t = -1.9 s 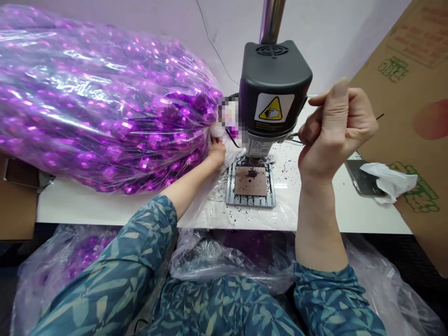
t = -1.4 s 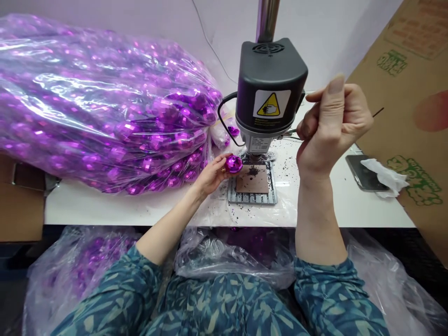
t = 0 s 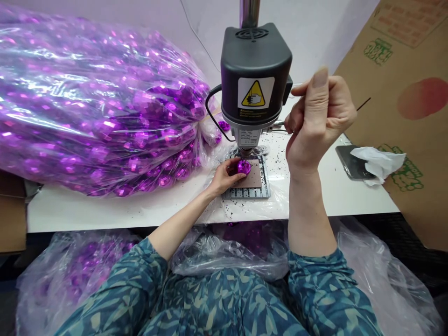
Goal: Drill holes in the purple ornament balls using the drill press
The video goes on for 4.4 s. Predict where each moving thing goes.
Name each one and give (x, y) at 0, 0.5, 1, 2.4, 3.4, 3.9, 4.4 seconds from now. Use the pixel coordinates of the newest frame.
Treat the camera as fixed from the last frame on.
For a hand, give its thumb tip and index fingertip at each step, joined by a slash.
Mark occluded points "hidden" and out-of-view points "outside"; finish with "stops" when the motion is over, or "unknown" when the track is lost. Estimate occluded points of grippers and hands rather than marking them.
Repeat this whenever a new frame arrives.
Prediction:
purple ornament ball: (244, 167) (245, 169) (246, 169) (239, 231) hidden hidden hidden
purple ornament ball: hidden hidden hidden hidden (222, 158) (231, 166) (242, 166)
left hand: (247, 175)/(241, 160) (250, 177)/(243, 163) (250, 177)/(243, 163) (245, 235)/(245, 216) (223, 160)/(222, 149) (231, 165)/(227, 159) (244, 172)/(237, 162)
right hand: (330, 68)/(292, 99) (326, 89)/(293, 113) (311, 126)/(289, 132) (325, 51)/(292, 88) (335, 51)/(293, 91) (333, 56)/(293, 92) (337, 60)/(294, 95)

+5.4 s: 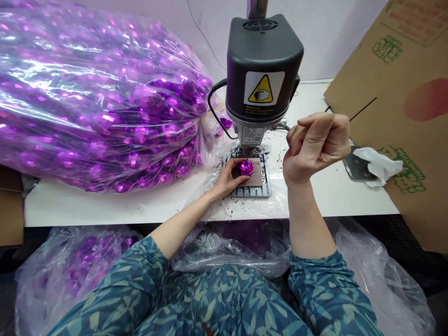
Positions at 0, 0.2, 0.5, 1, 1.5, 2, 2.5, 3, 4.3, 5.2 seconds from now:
drill press feed lever: (286, 128) (286, 128) (286, 131) (288, 124) (289, 121) (290, 118) (290, 118) (290, 120) (288, 125) (286, 134)
purple ornament ball: (246, 168) (247, 168) (246, 168) (247, 168) (243, 240) hidden hidden hidden hidden hidden
purple ornament ball: hidden hidden hidden hidden hidden hidden hidden (226, 163) (247, 168) (246, 168)
left hand: (250, 177)/(244, 161) (250, 177)/(244, 161) (250, 176)/(244, 161) (251, 176)/(244, 161) (244, 239)/(249, 223) unknown
right hand: (328, 113)/(298, 128) (320, 128)/(294, 134) (314, 142)/(293, 141) (357, 62)/(304, 97) (340, 34)/(302, 83) (340, 43)/(301, 88) (343, 43)/(302, 89) (346, 46)/(303, 91) (339, 85)/(302, 111) (309, 147)/(292, 145)

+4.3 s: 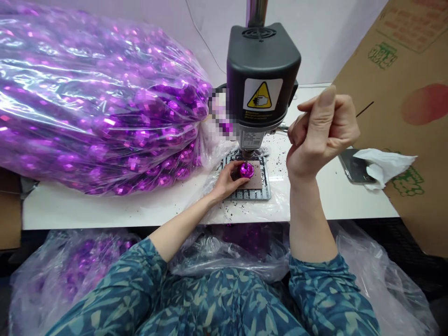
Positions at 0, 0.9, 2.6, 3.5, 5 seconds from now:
purple ornament ball: (226, 127) (226, 127) (222, 136) (239, 167) (247, 170)
left hand: (250, 179)/(244, 163) (250, 179)/(244, 164) (228, 144)/(228, 139) (243, 172)/(233, 164) (253, 178)/(244, 165)
right hand: (334, 92)/(299, 116) (307, 151)/(290, 149) (341, 67)/(303, 103) (341, 75)/(299, 106) (314, 140)/(294, 142)

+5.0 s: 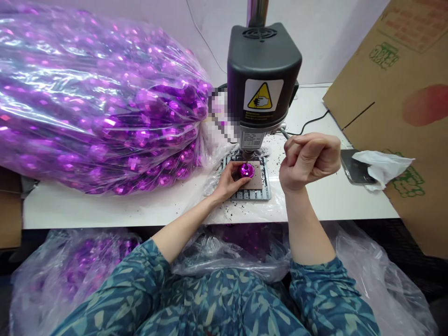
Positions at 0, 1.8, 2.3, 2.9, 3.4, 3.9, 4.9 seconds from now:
drill press feed lever: (286, 134) (290, 120) (291, 115) (289, 121) (288, 127) (289, 127) (286, 131)
purple ornament ball: hidden hidden hidden (215, 150) (235, 166) (243, 168) (247, 171)
right hand: (315, 141)/(295, 143) (335, 59)/(305, 96) (335, 70)/(305, 99) (335, 71)/(303, 103) (341, 66)/(303, 105) (338, 73)/(302, 106) (322, 129)/(296, 136)

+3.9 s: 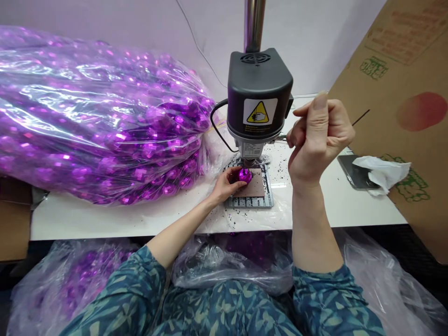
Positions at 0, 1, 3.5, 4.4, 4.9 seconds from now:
left hand: (247, 182)/(242, 169) (254, 188)/(247, 172) (225, 154)/(223, 148) (233, 177)/(228, 170) (244, 178)/(236, 170)
right hand: (323, 93)/(295, 120) (314, 140)/(292, 146) (323, 76)/(295, 107) (324, 84)/(296, 112) (325, 88)/(295, 114)

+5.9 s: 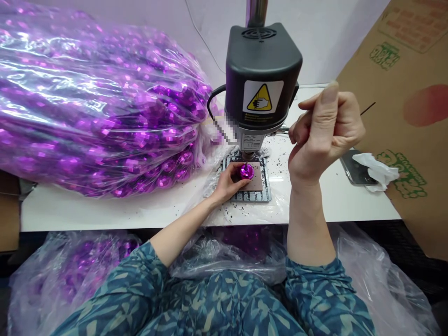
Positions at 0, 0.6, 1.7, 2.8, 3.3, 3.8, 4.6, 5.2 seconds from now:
purple ornament ball: (246, 172) (247, 172) (240, 246) hidden hidden hidden hidden hidden
purple ornament ball: hidden hidden hidden (222, 134) (222, 144) (233, 168) (245, 172) (246, 172)
left hand: (252, 180)/(245, 166) (252, 180)/(245, 165) (242, 250)/(247, 237) (225, 142)/(225, 139) (227, 146)/(225, 141) (234, 170)/(230, 159) (249, 180)/(244, 163) (252, 181)/(243, 165)
right hand: (338, 84)/(301, 115) (322, 137)/(295, 140) (338, 71)/(300, 104) (341, 82)/(300, 112) (340, 84)/(301, 112) (339, 85)/(301, 115) (342, 90)/(302, 119) (329, 112)/(298, 129)

